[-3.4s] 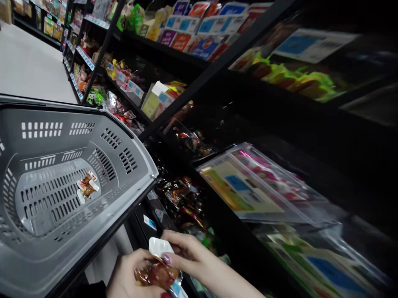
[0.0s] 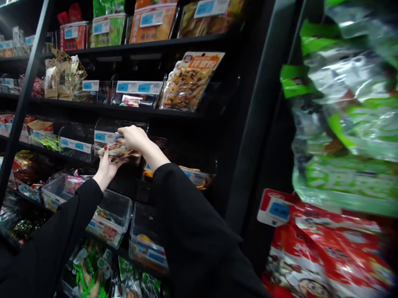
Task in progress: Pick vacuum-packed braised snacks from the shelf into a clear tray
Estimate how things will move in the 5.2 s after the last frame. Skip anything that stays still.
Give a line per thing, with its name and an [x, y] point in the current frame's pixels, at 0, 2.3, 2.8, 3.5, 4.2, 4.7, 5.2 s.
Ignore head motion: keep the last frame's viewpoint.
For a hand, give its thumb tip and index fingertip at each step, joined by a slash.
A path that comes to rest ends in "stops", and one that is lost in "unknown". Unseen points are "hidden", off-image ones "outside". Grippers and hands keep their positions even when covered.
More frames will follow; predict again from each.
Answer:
clear plastic tray of braised snacks: [118, 145] outside hidden hidden hidden hidden hidden
left hand: [108, 147]/[112, 146] outside unknown

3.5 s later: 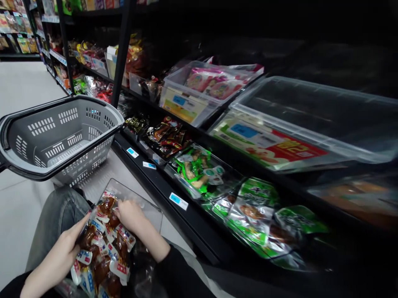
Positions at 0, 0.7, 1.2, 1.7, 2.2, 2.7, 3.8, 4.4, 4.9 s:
clear plastic tray of braised snacks: [117, 244] [126, 248] stops
braised snack packet with white ends: hidden [133, 221] [124, 234] [117, 230] [113, 230] [121, 223] [118, 227] [121, 221] [121, 251]
left hand: [74, 249]/[92, 215] [116, 232]/[115, 199] [108, 219]/[122, 206] [112, 213]/[121, 206] [104, 208]/[112, 204] [105, 203]/[106, 218] [125, 243]/[129, 231] [127, 232]/[131, 214] [112, 237]/[120, 250]
right hand: [116, 210]/[118, 207] [150, 219]/[148, 219] [149, 253]/[141, 259] [118, 255]/[108, 251] [124, 223]/[125, 225] [125, 237]/[120, 225] [127, 236]/[129, 246] [126, 225]/[121, 230] [128, 235]/[130, 232]

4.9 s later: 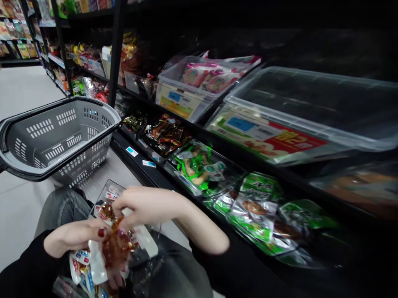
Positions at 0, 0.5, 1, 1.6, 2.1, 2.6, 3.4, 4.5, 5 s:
braised snack packet with white ends: [116, 247] [104, 233] [92, 208] [58, 233] [102, 214] [89, 207] [72, 205] [98, 211] [96, 210]
braised snack packet with white ends: hidden hidden hidden hidden hidden hidden [123, 209] [119, 217] [116, 222]
left hand: [106, 233]/[115, 246] [107, 214]/[122, 221] [97, 208]/[100, 196] [70, 203]/[70, 204] [99, 206]/[98, 204] [92, 206]/[93, 202] [71, 202]/[59, 180] [104, 222]/[104, 230] [102, 219]/[99, 230]
right hand: [123, 232]/[126, 229] [110, 181]/[110, 185] [105, 225]/[106, 218] [120, 228]/[116, 233] [112, 215]/[109, 228] [124, 207]/[121, 213] [121, 205]/[115, 208] [126, 198]/[129, 207] [130, 198]/[128, 204]

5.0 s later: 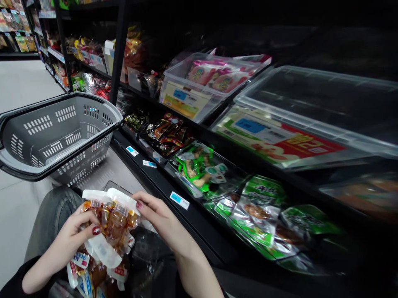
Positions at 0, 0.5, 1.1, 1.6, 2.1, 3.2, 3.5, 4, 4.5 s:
braised snack packet with white ends: [95, 213] [97, 216] [100, 219] [94, 205] [93, 200] [104, 219] [107, 224] [100, 222] [98, 219]
braised snack packet with white ends: [116, 227] [109, 243] [122, 244] [115, 242] [114, 252] [130, 241] [139, 262] [131, 247] [129, 242]
right hand: [131, 202]/[129, 207] [134, 220]/[133, 224] [120, 203]/[121, 213] [131, 231]/[123, 222] [110, 264]/[110, 248] [143, 200]/[142, 209] [140, 200]/[138, 218] [136, 208]/[132, 208] [144, 202]/[131, 199]

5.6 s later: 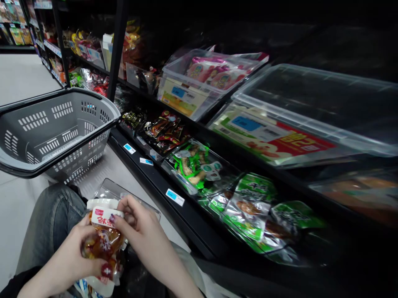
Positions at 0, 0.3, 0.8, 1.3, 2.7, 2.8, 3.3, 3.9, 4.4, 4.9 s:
braised snack packet with white ends: [98, 207] [95, 207] [89, 207] [81, 230] [80, 251] [94, 219] [85, 204] [90, 193] [75, 191] [100, 149]
braised snack packet with white ends: [104, 246] [88, 229] [103, 239] [146, 244] [135, 268] [131, 261] [122, 255] [86, 223] [60, 220] [95, 180]
left hand: [107, 263]/[113, 247] [95, 240]/[96, 235] [98, 251]/[106, 230] [83, 227]/[82, 208] unknown
right hand: [114, 215]/[119, 217] [117, 198]/[115, 200] [115, 222]/[121, 216] [167, 217]/[166, 204] [105, 225]/[104, 232] [112, 211]/[106, 215] [122, 204]/[117, 207] [115, 193]/[109, 190] [94, 220]/[99, 206] [124, 210]/[124, 214]

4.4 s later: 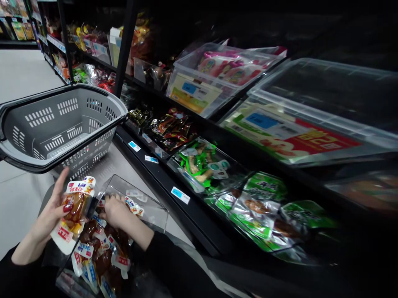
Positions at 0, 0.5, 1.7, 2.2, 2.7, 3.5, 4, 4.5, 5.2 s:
braised snack packet with white ends: [86, 187] [112, 145] [106, 163] [95, 170] [88, 160] [109, 166] [93, 159] [98, 166] [111, 169]
braised snack packet with white ends: [72, 215] [108, 176] [114, 187] [106, 185] [100, 188] [112, 201] [106, 184] [108, 182] [115, 205]
braised snack packet with white ends: hidden [124, 214] [139, 177] [143, 179] [143, 179] [139, 185] [140, 184] [136, 172] [137, 184]
left hand: [74, 203]/[72, 172] [114, 179]/[115, 163] [120, 184]/[123, 184] [126, 201]/[118, 178] [117, 190]/[112, 182] [128, 197]/[125, 196] [115, 182]/[116, 176] [116, 185]/[120, 176] [126, 195]/[125, 194]
right hand: [101, 216]/[105, 202] [134, 207]/[135, 211] [157, 184]/[151, 163] [145, 170]/[142, 146] [153, 171]/[145, 154] [146, 181]/[133, 155] [137, 184]/[131, 173] [127, 187]/[133, 168] [149, 173]/[146, 170]

